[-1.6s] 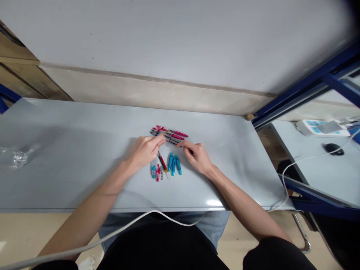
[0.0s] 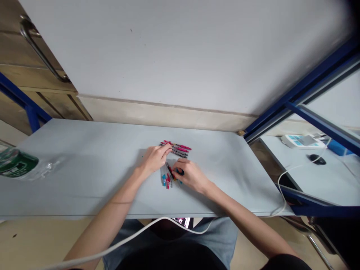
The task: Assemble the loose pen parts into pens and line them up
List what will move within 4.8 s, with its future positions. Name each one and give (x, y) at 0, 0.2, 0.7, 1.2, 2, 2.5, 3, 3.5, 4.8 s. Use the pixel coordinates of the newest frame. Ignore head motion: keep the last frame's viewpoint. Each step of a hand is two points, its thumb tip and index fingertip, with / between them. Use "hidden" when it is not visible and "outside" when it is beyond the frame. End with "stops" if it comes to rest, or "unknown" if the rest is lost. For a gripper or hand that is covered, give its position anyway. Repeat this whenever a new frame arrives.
left hand: (170, 150)/(172, 151) (169, 150)/(171, 151) (171, 151)/(173, 153) (171, 151)/(173, 154) (174, 153)/(176, 154) stops
right hand: (175, 172)/(174, 173) (174, 172)/(174, 172) (171, 178)/(167, 178) (170, 176)/(168, 176) (184, 151)/(181, 150) (182, 152)/(178, 153) (182, 154)/(179, 154) (183, 151)/(181, 153) (187, 181)/(182, 162)

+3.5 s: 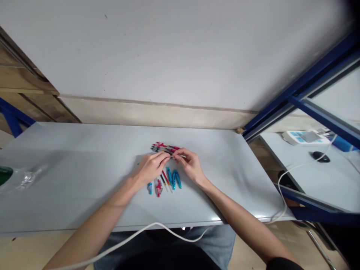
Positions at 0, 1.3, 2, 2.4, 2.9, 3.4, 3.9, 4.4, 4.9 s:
blue pen top with clip: (178, 179) (178, 178) (175, 154) stops
left hand: (168, 158)/(172, 158) (167, 158)/(170, 157) (166, 157)/(171, 156) (166, 158)/(170, 157) (165, 157)/(168, 156) (163, 156)/(167, 155) (164, 156)/(167, 154) (164, 157)/(167, 154) (170, 164)/(181, 150)
right hand: (175, 155)/(173, 156) (180, 188)/(174, 167) (180, 146)/(177, 151) (180, 146)/(177, 150) (178, 149)/(175, 150) (177, 150)/(175, 152) (177, 151)/(175, 151) (177, 151)/(175, 153) (172, 161)/(170, 161)

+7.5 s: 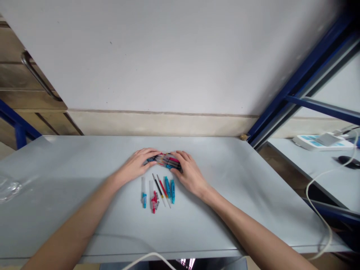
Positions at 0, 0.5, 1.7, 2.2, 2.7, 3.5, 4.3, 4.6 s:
clear pen barrel with blue tip: (144, 194) (144, 194) (144, 194) (144, 194) (144, 194) (137, 185) (159, 169) (158, 165)
red ink refill: (163, 190) (163, 190) (163, 190) (163, 190) (163, 190) hidden (173, 161) (174, 158)

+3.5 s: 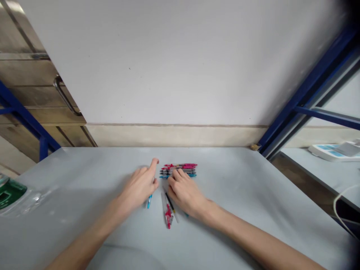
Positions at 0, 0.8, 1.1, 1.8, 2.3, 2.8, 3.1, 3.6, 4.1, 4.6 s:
clear pen barrel with blue tip: (151, 197) (173, 181) (171, 177) (172, 175) (167, 173) hidden hidden hidden (160, 176) (161, 177)
red ink refill: hidden (185, 172) (186, 168) (179, 173) (173, 170) hidden hidden hidden hidden hidden
left hand: (154, 177)/(158, 164) (178, 177)/(181, 175) (175, 175)/(179, 174) (176, 176)/(177, 176) (172, 170)/(171, 178) (172, 170)/(176, 172) (172, 170)/(175, 172) (170, 173)/(176, 172) (171, 174)/(179, 175) (172, 175)/(179, 176)
right hand: (170, 182)/(171, 187) (193, 160)/(194, 164) (196, 159)/(197, 163) (185, 171)/(187, 176) (180, 177)/(184, 183) (169, 213)/(167, 208) (169, 209)/(167, 208) (172, 196)/(173, 198) (186, 172)/(187, 172) (186, 171)/(187, 172)

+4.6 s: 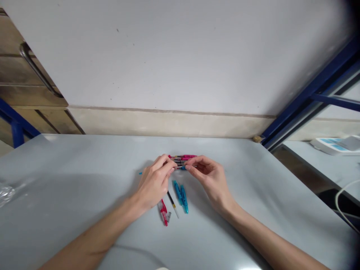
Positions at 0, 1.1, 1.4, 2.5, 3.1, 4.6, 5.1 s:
clear pen barrel with blue tip: (157, 170) (150, 174) (151, 175) (158, 178) (156, 176) (173, 167) (172, 169)
blue pen top with clip: (184, 200) (184, 200) (185, 185) (191, 167) (186, 168) (187, 165) (184, 168)
left hand: (170, 168)/(178, 170) (173, 171)/(176, 171) (174, 171)/(174, 174) (178, 175)/(181, 178) (175, 171)/(174, 176) (174, 169)/(178, 168) (175, 172)/(179, 169)
right hand: (188, 165)/(188, 166) (189, 219)/(179, 187) (188, 200)/(183, 177) (196, 155)/(191, 165) (194, 160)/(190, 165) (192, 161)/(189, 166) (189, 164)/(189, 168)

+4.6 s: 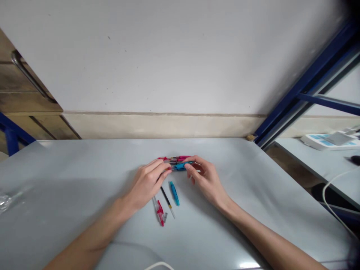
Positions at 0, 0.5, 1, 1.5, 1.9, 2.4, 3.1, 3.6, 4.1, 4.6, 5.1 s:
clear pen barrel with blue tip: (168, 170) (167, 171) (166, 172) (166, 172) (164, 171) (165, 173) (158, 178) (158, 178) (158, 178) hidden hidden
black ink refill: (167, 200) (167, 200) (167, 200) (167, 200) (167, 200) (167, 200) (166, 202) (177, 192) (191, 174) (188, 162) (186, 161)
clear pen barrel with pink tip: (159, 210) (159, 210) (159, 210) (159, 210) (159, 210) (159, 210) (159, 210) (155, 210) (150, 169) (169, 174) (162, 173)
left hand: (169, 171)/(173, 170) (171, 174)/(174, 170) (171, 173)/(172, 173) (171, 172)/(171, 172) (168, 169)/(168, 170) (164, 173)/(167, 174) (149, 182)/(146, 192) (149, 187)/(145, 194) (155, 169)/(152, 173) (170, 175)/(172, 174) (166, 170)/(169, 171)
right hand: (186, 163)/(184, 168) (183, 166)/(184, 170) (184, 162)/(189, 174) (186, 160)/(194, 177) (185, 163)/(191, 175) (186, 172)/(187, 171) (161, 186)/(165, 188) (167, 176)/(171, 184) (186, 156)/(186, 167) (190, 154)/(190, 161) (191, 154)/(190, 160)

